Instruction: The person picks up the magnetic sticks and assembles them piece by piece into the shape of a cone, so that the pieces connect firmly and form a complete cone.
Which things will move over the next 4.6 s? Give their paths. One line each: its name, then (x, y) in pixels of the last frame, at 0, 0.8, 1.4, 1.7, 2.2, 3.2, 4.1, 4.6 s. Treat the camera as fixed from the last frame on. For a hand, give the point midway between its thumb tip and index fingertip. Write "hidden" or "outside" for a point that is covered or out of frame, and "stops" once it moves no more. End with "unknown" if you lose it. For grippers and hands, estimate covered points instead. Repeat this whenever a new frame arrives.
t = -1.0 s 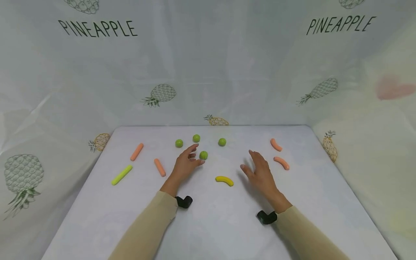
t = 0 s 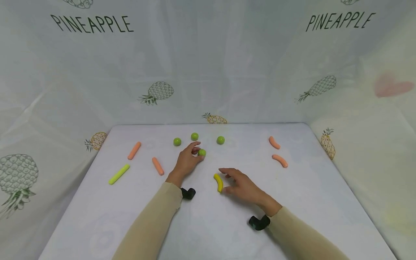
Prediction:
green magnetic ball: (202, 153) (202, 154) (203, 155) (204, 156) (203, 157) (205, 157) (206, 159) (211, 161)
yellow curved magnetic stick: (220, 182) (225, 176) (235, 165) (234, 167) (235, 165) (234, 167) (233, 164) (227, 162)
left hand: (203, 151) (204, 153) (207, 157) (206, 157) (208, 158) (209, 159) (209, 159) (213, 162)
right hand: (222, 182) (223, 180) (233, 169) (232, 170) (233, 168) (235, 168) (235, 166) (229, 164)

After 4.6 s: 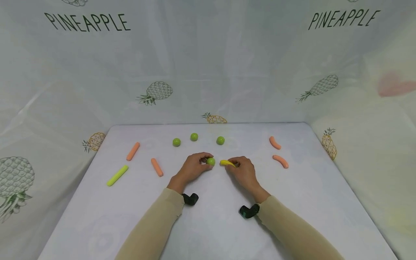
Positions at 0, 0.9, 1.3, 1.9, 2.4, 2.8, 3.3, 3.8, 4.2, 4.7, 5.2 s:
green magnetic ball: (211, 162) (213, 162) (215, 163) (218, 166) stops
yellow curved magnetic stick: (228, 163) (222, 164) (218, 175) (209, 171) stops
pink curved magnetic stick: (281, 160) (281, 160) (281, 160) (281, 160) (281, 160) (281, 160) (281, 160) (272, 160) (270, 159) (269, 159) (263, 154)
left hand: (213, 163) (215, 163) (215, 163) (214, 173) (211, 175) stops
right hand: (229, 165) (225, 167) (223, 173) (219, 178) (227, 174) (247, 165) (283, 151) (277, 157) (272, 157) (268, 159) (265, 151)

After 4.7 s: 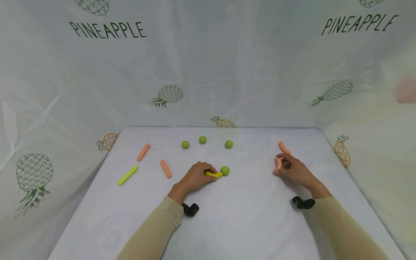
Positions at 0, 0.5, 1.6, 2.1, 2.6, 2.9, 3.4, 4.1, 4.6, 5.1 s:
green magnetic ball: (225, 170) (225, 171) (226, 172) (226, 173) (228, 174) (231, 173) stops
yellow curved magnetic stick: (214, 175) (214, 175) (214, 176) (215, 177) (218, 178) (222, 180) (226, 180) (227, 184) stops
pink curved magnetic stick: (279, 164) (272, 159) (234, 161) (233, 161) (233, 161) (232, 161) (229, 160) stops
left hand: (217, 179) (217, 179) (218, 180) (218, 180) (222, 182) (226, 184) (228, 184) (197, 154) (187, 140) (188, 143)
right hand: (278, 164) (274, 156) (235, 159) (234, 160) (234, 161) (234, 162) (233, 168) (233, 172) stops

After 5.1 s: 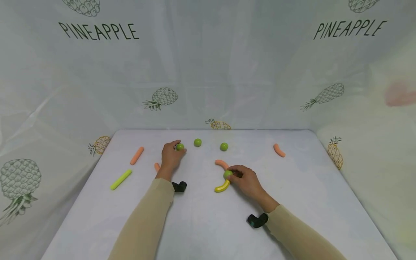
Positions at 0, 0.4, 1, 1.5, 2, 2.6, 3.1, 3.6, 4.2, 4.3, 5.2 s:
green magnetic ball: (228, 175) (228, 175) (228, 175) (228, 175) (228, 175) (227, 174) (226, 177) (225, 178) (223, 180) (223, 180) (214, 183)
yellow curved magnetic stick: (223, 188) (223, 188) (223, 188) (223, 188) (223, 188) (223, 188) (219, 188) (216, 188) (218, 186) (217, 186) (203, 181)
pink curved magnetic stick: (222, 164) (222, 164) (222, 163) (222, 163) (222, 164) (222, 163) (223, 164) (223, 166) (222, 167) (222, 167) (225, 175)
green magnetic ball: (180, 147) (181, 149) (188, 151) (204, 158) (209, 161) (211, 161) (212, 161) (213, 161) (213, 162) (213, 162) (224, 166)
left hand: (182, 146) (184, 149) (189, 152) (206, 160) (211, 162) (214, 163) (215, 163) (212, 165) (220, 190) (220, 190) (207, 187)
right hand: (229, 176) (229, 176) (229, 176) (229, 176) (229, 176) (229, 175) (227, 178) (225, 180) (223, 181) (224, 181) (220, 187)

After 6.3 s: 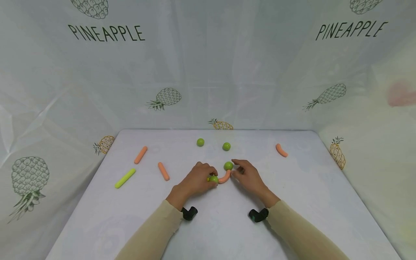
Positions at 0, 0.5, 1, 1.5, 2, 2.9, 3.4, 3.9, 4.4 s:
yellow curved magnetic stick: (209, 178) (204, 161) stops
green magnetic ball: (228, 166) (228, 172) (227, 175) stops
pink curved magnetic stick: (281, 151) (281, 151) (281, 151) (281, 151) (279, 150) (275, 151) (274, 150) (269, 153) (265, 154)
right hand: (233, 168) (230, 173) (230, 176) (241, 166) (277, 146) (280, 151) (278, 149) (275, 156) (270, 154)

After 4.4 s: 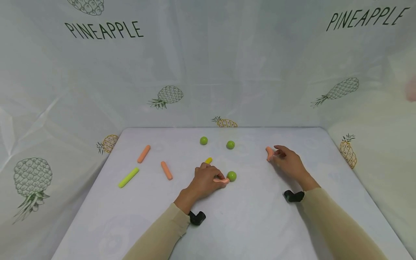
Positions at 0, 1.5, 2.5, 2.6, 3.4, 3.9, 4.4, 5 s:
pink curved magnetic stick: (270, 153) (270, 151) (242, 162) (240, 163) (233, 166) stops
right hand: (276, 153) (272, 148) (245, 159) (242, 160) (235, 165) (234, 165) (234, 166) (235, 174)

